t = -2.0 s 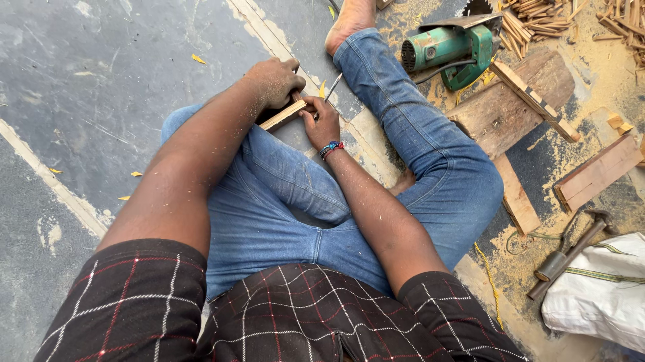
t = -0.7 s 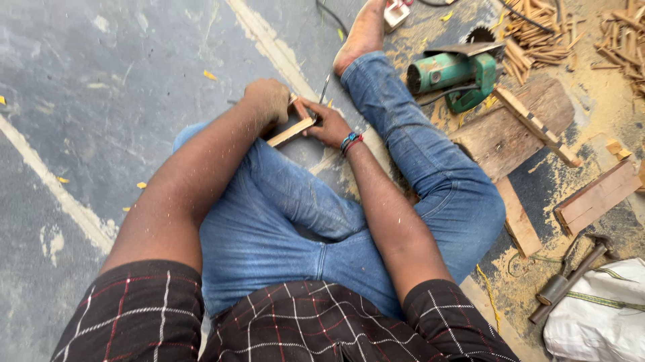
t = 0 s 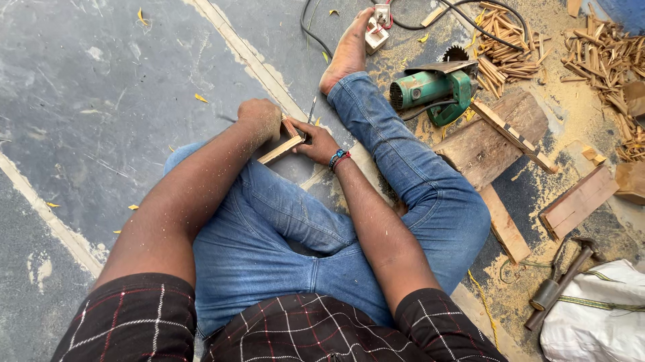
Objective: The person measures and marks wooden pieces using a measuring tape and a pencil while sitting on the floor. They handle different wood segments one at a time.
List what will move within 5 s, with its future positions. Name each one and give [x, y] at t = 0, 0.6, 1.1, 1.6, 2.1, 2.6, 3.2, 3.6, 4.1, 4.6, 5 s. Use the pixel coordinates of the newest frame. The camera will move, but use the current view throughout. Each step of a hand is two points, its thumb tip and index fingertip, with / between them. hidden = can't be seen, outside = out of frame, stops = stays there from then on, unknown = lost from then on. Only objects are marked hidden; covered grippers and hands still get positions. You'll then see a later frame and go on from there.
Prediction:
left hand: [268, 137]/[268, 125] [270, 138]/[269, 125] [276, 137]/[272, 122] [266, 134]/[270, 128] [269, 140]/[276, 134] [270, 143]/[280, 131] [275, 134]/[289, 112] [283, 126]/[286, 118] [283, 124]/[289, 120] [285, 125]/[287, 120] [283, 127]/[281, 119]
right hand: [294, 153]/[287, 118] [294, 154]/[287, 119] [285, 138]/[291, 128] [289, 130]/[292, 129] [293, 126]/[294, 125] [291, 126]/[292, 124] [282, 144]/[301, 120] [299, 155]/[296, 134] [300, 148]/[299, 138] [294, 129]/[291, 120] [284, 126]/[285, 122]

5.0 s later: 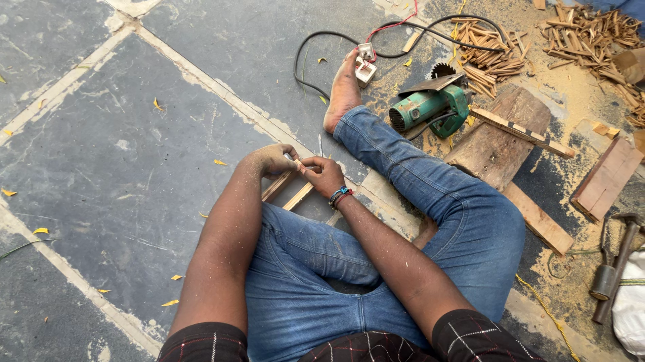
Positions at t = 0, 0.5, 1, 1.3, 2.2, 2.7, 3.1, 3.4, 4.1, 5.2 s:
pencil: [321, 148] [321, 149] [321, 150] [337, 157] [326, 166] [340, 152] [334, 140] [337, 150] [343, 164] [336, 156]
blue and white measuring tape: [290, 158] [293, 158] [293, 158] [291, 156] [287, 161] [288, 153] [309, 156] [293, 155] [281, 151] [286, 153]
left hand: [300, 171]/[296, 163] [300, 169]/[296, 160] [300, 166]/[296, 162] [295, 167]/[293, 163] [292, 170]/[290, 165] [295, 161]/[291, 148] [316, 172]/[310, 137] [296, 165]/[297, 156] [269, 152]/[282, 150] [276, 165]/[292, 157]
right hand: [301, 169]/[301, 165] [304, 169]/[304, 166] [303, 170]/[303, 165] [327, 177]/[321, 173] [321, 184]/[319, 179] [332, 173]/[327, 169] [317, 158]/[313, 152] [319, 173]/[322, 173] [319, 180]/[323, 181] [317, 182]/[321, 180]

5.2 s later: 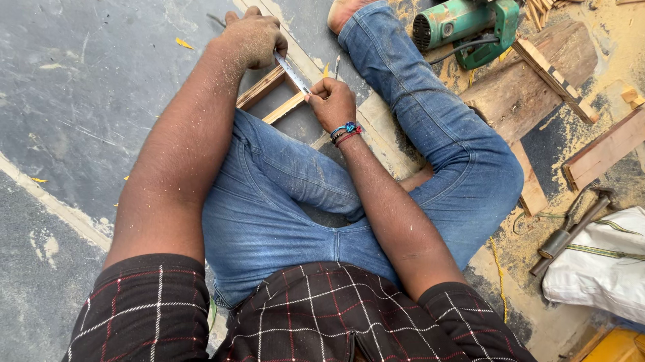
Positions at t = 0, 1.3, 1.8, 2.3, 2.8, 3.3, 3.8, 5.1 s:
pencil: [337, 68] [333, 67] [380, 53] [419, 65] [499, 216] outside [616, 206] [594, 224]
blue and white measuring tape: [274, 51] [277, 52] [289, 37] [286, 48] [297, 65] [398, 94] hidden [535, 123]
flat plywood plank with writing: [528, 178] [528, 178] [528, 178] [528, 178] [528, 178] [528, 178] [528, 178] [625, 181]
left hand: [259, 64]/[281, 57] [267, 58]/[284, 52] [294, 42]/[289, 39] [289, 50]/[296, 40] [300, 72]/[309, 60] [400, 103]/[403, 96] [515, 144]/[523, 134] [558, 134]/[564, 128]
right hand: [308, 97]/[313, 96] [312, 97]/[315, 95] [353, 53]/[351, 53] [393, 52]/[388, 57] [485, 232]/[481, 194] outside [594, 219]/[591, 215] [584, 230]/[577, 190]

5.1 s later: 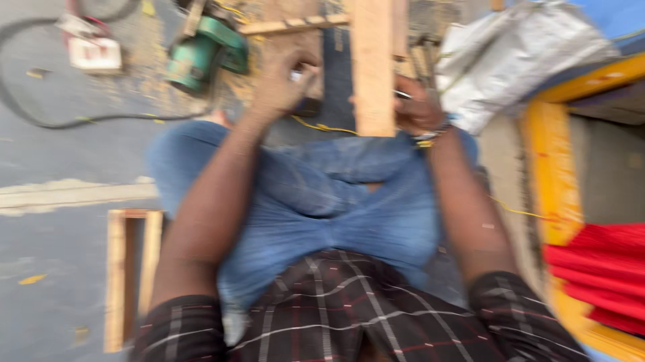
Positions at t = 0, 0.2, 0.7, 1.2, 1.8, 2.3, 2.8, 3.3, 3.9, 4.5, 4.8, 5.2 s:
pencil: [401, 95] [385, 91] [358, 44] [340, 13] [386, 31] [378, 33] [366, 36] [382, 27] [387, 36] [372, 49] [367, 53] [364, 52]
blue and white measuring tape: [297, 76] [302, 102] [292, 95] [294, 70] [308, 66] [295, 71] [281, 100] [282, 102] [302, 110] hidden hidden hidden
flat plywood plank with writing: [374, 60] [359, 73] [311, 56] [304, 41] [334, 53] [324, 67] [317, 80] [316, 85] [325, 95] [296, 57] [296, 69] [303, 78]
narrow notched wooden strip: [297, 24] [297, 24] [297, 24] [287, 24] [355, 5] [373, 21] stops
left hand: [316, 69]/[316, 61] [315, 70]/[325, 68] [305, 62]/[308, 61] [304, 38]/[300, 38] [330, 63]/[317, 49] [312, 67]/[307, 60] [306, 77]/[305, 79] [307, 79]/[304, 84] [334, 90]/[337, 99] [308, 70]/[306, 43] [315, 66]/[312, 55] [316, 95]/[312, 67]
right hand: [396, 108]/[374, 81] [390, 98]/[349, 78] [345, 77]/[336, 70] [332, 34]/[329, 18] [368, 51]/[373, 47] [376, 21]/[366, 18] [345, 62]/[345, 23] [340, 54]/[360, 40] [343, 54]/[363, 39] [342, 89]/[347, 78] [345, 83]/[354, 67] [358, 59]/[363, 50]

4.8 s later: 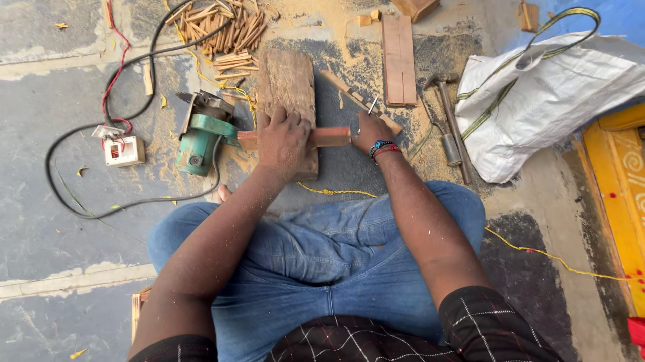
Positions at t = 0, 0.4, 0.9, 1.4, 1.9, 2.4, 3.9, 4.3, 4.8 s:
pencil: [372, 107] [362, 114] [324, 126] [351, 124] [358, 133] [362, 126] [363, 126] [361, 134] [364, 125]
blue and white measuring tape: hidden hidden hidden [288, 135] [283, 143] [292, 146] [303, 149] stops
flat plywood plank with writing: [295, 138] [297, 152] [283, 149] [293, 145] stops
left hand: [307, 141]/[303, 131] [311, 169]/[303, 142] [308, 165]/[307, 117] [303, 148]/[290, 121] [288, 146]/[282, 132] [292, 145]/[287, 136] [303, 146]/[300, 140] [307, 148]/[304, 145] [305, 150]/[304, 147]
right hand: [351, 140]/[360, 122] [356, 121]/[361, 112] [316, 144]/[312, 133] [334, 127]/[339, 123] [344, 138]/[350, 135] [340, 140]/[349, 138] [344, 143]/[352, 142] stops

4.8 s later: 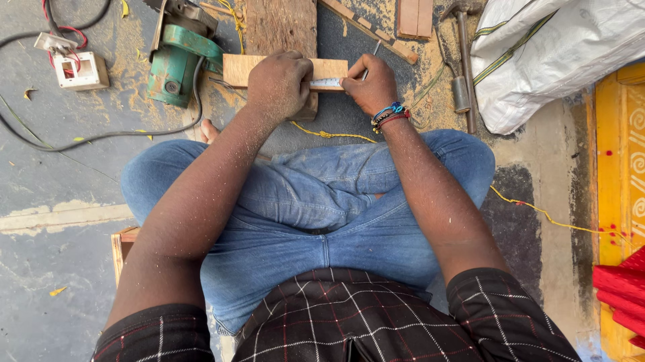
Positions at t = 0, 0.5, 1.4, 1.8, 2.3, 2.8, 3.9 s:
pencil: [372, 57] [372, 74] [354, 87] [353, 88] [353, 88] [353, 87] [380, 69]
blue and white measuring tape: [304, 84] [303, 86] [286, 112] stops
right hand: [343, 82]/[355, 76] [375, 61]/[358, 67] [343, 86]/[345, 86] [341, 87]/[344, 86] [341, 87]/[343, 87] [342, 86]/[344, 87] [367, 63]/[366, 65]

